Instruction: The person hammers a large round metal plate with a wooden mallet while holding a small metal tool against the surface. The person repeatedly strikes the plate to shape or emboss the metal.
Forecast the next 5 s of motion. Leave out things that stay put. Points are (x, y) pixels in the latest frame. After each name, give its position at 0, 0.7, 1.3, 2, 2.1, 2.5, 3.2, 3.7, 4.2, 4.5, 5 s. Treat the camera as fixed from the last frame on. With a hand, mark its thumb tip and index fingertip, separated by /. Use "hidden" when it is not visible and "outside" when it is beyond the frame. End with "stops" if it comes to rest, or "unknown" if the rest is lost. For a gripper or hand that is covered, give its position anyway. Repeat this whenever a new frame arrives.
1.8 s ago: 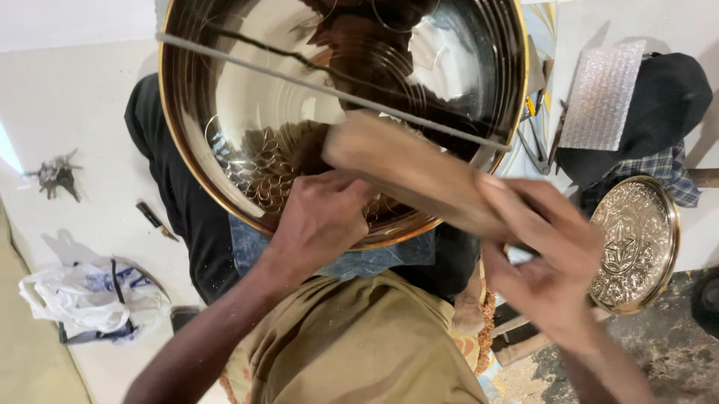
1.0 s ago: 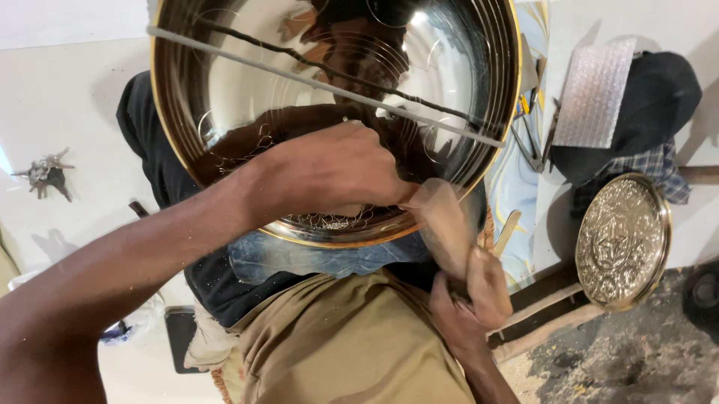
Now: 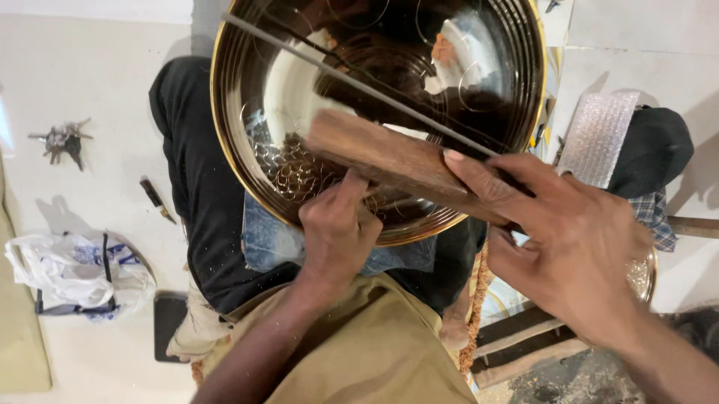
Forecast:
wooden mallet: (410, 171) (394, 148) (397, 138) (503, 247) (489, 249) (465, 189) (389, 137) (391, 176) (456, 164) (470, 182) (513, 237)
small metal chisel: (359, 182) (357, 173) (368, 174) (426, 198) (426, 196) (401, 189) (361, 178) (380, 172) (399, 166) (412, 177) (379, 171)
left hand: (365, 208)/(364, 159) (348, 195)/(352, 156) (353, 196)/(362, 161) (378, 186)/(430, 184) (383, 187)/(431, 183) (367, 180)/(404, 162) (347, 203)/(356, 163) (354, 200)/(354, 176) (360, 177)/(396, 150) (373, 180)/(404, 172) (390, 174)/(396, 142)
right hand: (498, 224)/(457, 164) (492, 219)/(457, 150) (488, 206)/(461, 150) (457, 281)/(493, 248) (466, 276)/(491, 254) (498, 256)/(506, 207) (501, 218)/(470, 136) (490, 210)/(425, 158) (485, 237)/(501, 170) (488, 233)/(520, 178) (479, 270)/(495, 226)

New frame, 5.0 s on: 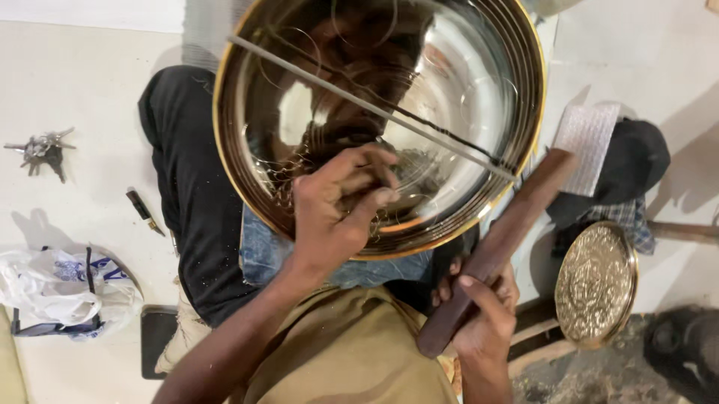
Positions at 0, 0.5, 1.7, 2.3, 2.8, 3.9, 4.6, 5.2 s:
wooden mallet: (500, 249) (476, 208) (422, 188) (443, 202) (491, 203) (594, 121) (550, 266) (498, 269)
small metal chisel: (376, 185) (389, 200) (392, 218) (406, 224) (415, 224) (233, 68) (438, 196) (439, 230)
large round gold-rimmed metal plate: (380, 103) (380, 103) (380, 103) (380, 103) (380, 103) (377, 121) (382, 138) (382, 138)
left hand: (386, 188)/(393, 158) (377, 203)/(399, 185) (385, 227)/(408, 204) (385, 233)/(410, 216) (377, 233)/(412, 220) (247, 73)/(237, 63) (395, 197)/(453, 189) (424, 213)/(450, 223)
right hand: (468, 280)/(483, 238) (451, 266)/(487, 219) (506, 241)/(483, 170) (500, 257)/(494, 187) (495, 274)/(510, 213) (512, 171)/(534, 136) (474, 292)/(483, 279) (466, 246)/(470, 260)

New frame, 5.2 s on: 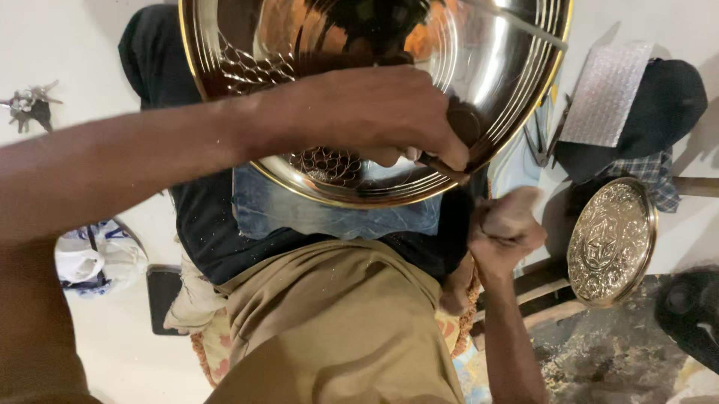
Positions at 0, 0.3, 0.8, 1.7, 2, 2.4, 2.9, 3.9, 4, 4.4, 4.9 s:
wooden mallet: (509, 215) (489, 218) (490, 249) (503, 173) (493, 132) (483, 131) (507, 174) (498, 238) (469, 206) (474, 208) (532, 220)
small metal chisel: (443, 167) (431, 182) (419, 188) (439, 148) (410, 125) (382, 119) (439, 139) (420, 175) (416, 176) (414, 179) (425, 164)
left hand: (426, 150)/(454, 158) (426, 173)/(431, 179) (404, 181)/(405, 174) (394, 125)/(434, 136) (377, 128)/(413, 116) (355, 120)/(393, 101) (387, 133)/(452, 120) (412, 155)/(437, 167) (402, 159)/(426, 172) (397, 159)/(423, 173) (370, 129)/(413, 141)
right hand: (474, 194)/(479, 208) (477, 160)/(486, 184) (510, 139)/(504, 158) (493, 176)/(508, 179) (516, 186)/(535, 187) (543, 195)/(555, 177) (463, 211)/(477, 212) (457, 176)/(482, 172) (462, 174)/(485, 170) (474, 166)/(485, 168) (479, 206)/(491, 205)

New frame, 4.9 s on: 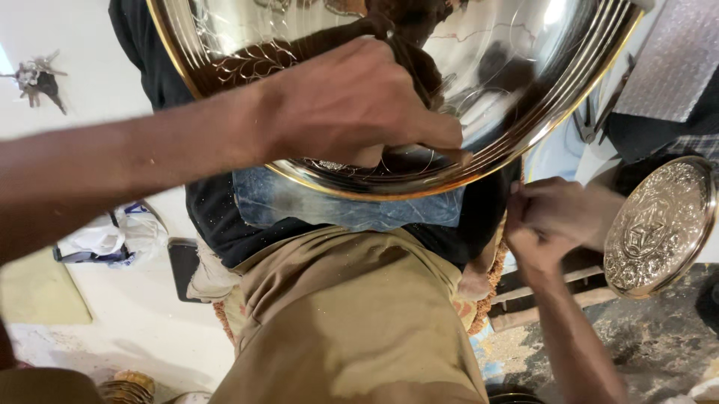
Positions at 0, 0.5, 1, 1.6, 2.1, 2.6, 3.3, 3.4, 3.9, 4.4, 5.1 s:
wooden mallet: (573, 213) (558, 147) (632, 89) (481, 146) (499, 204) (548, 236) (450, 110) (504, 81) (591, 145) (437, 98) (556, 174)
small metal chisel: (449, 153) (419, 117) (404, 119) (419, 136) (446, 174) (441, 175) (387, 132) (403, 128) (426, 120) (400, 139) (434, 166)
left hand: (386, 111)/(436, 126) (371, 132)/(420, 97) (371, 121)/(413, 94) (400, 127)/(453, 118) (415, 140)/(470, 162) (403, 146)/(463, 159) (360, 152)/(392, 126) (358, 155)/(390, 126) (371, 141)/(426, 99) (369, 137)/(431, 113) (390, 144)/(455, 147)
right hand: (511, 195)/(524, 193) (531, 192)/(543, 190) (523, 193)/(539, 189) (508, 203)/(524, 197) (465, 225)/(484, 216) (469, 229)/(484, 229) (517, 197)/(537, 158) (526, 205)/(544, 170) (463, 236)/(476, 207) (496, 225)/(514, 197) (462, 231)/(488, 222)

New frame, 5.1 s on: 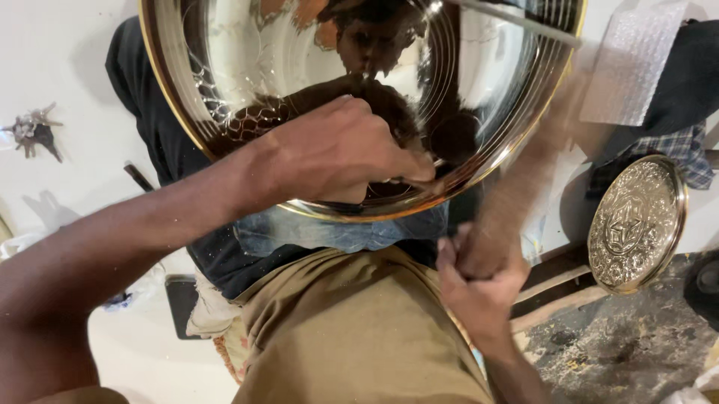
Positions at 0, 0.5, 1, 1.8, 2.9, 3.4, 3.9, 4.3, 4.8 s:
wooden mallet: (528, 180) (587, 241) (407, 121) (386, 105) (492, 214) (449, 128) (361, 129) (517, 109) (452, 112)
small metal chisel: (416, 182) (419, 190) (372, 160) (377, 165) (412, 201) (402, 169) (354, 173) (345, 171) (380, 160)
left hand: (373, 166)/(432, 164) (372, 165)/(417, 168) (346, 171)/(376, 143) (354, 179)/(395, 141) (372, 177)/(415, 186) (359, 186)/(397, 155) (340, 191)/(357, 150) (345, 169)/(347, 148) (344, 189)/(375, 144)
right hand: (450, 240)/(473, 230) (451, 241)/(471, 238) (486, 226)/(501, 197) (470, 216)/(481, 177) (443, 257)/(461, 247) (468, 221)/(487, 201) (488, 210)/(489, 178) (442, 214)/(455, 179) (458, 209)/(484, 174)

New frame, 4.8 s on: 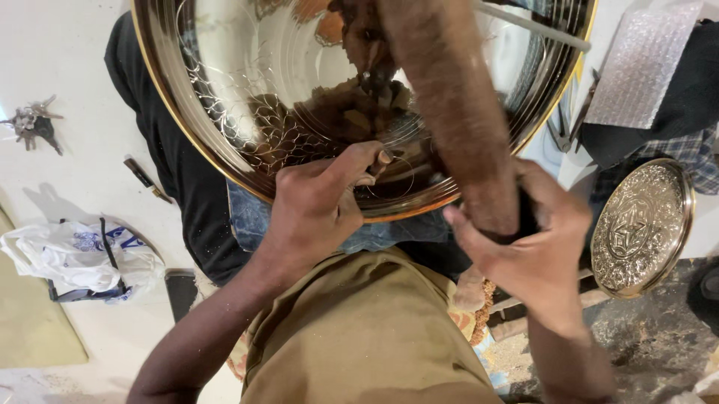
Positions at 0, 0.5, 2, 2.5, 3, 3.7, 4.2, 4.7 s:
wooden mallet: (455, 112) (447, 123) (430, 107) (444, 112) (541, 137) (446, 202) (470, 268) (484, 202)
small metal chisel: (380, 160) (407, 173) (360, 175) (339, 176) (389, 172) (398, 211) (398, 230) (403, 203)
left hand: (343, 190)/(374, 144) (355, 184)/(393, 162) (334, 203)/(355, 163) (351, 179)/(348, 155) (342, 206)/(380, 159) (390, 198)/(424, 201) (372, 211)/(380, 212) (355, 189)/(397, 186)
right hand: (459, 212)/(486, 177) (477, 232)/(493, 201) (484, 220)/(488, 185) (437, 226)/(447, 190) (457, 239)/(477, 217) (431, 254)/(447, 244) (437, 256)/(444, 253) (449, 261)/(462, 247)

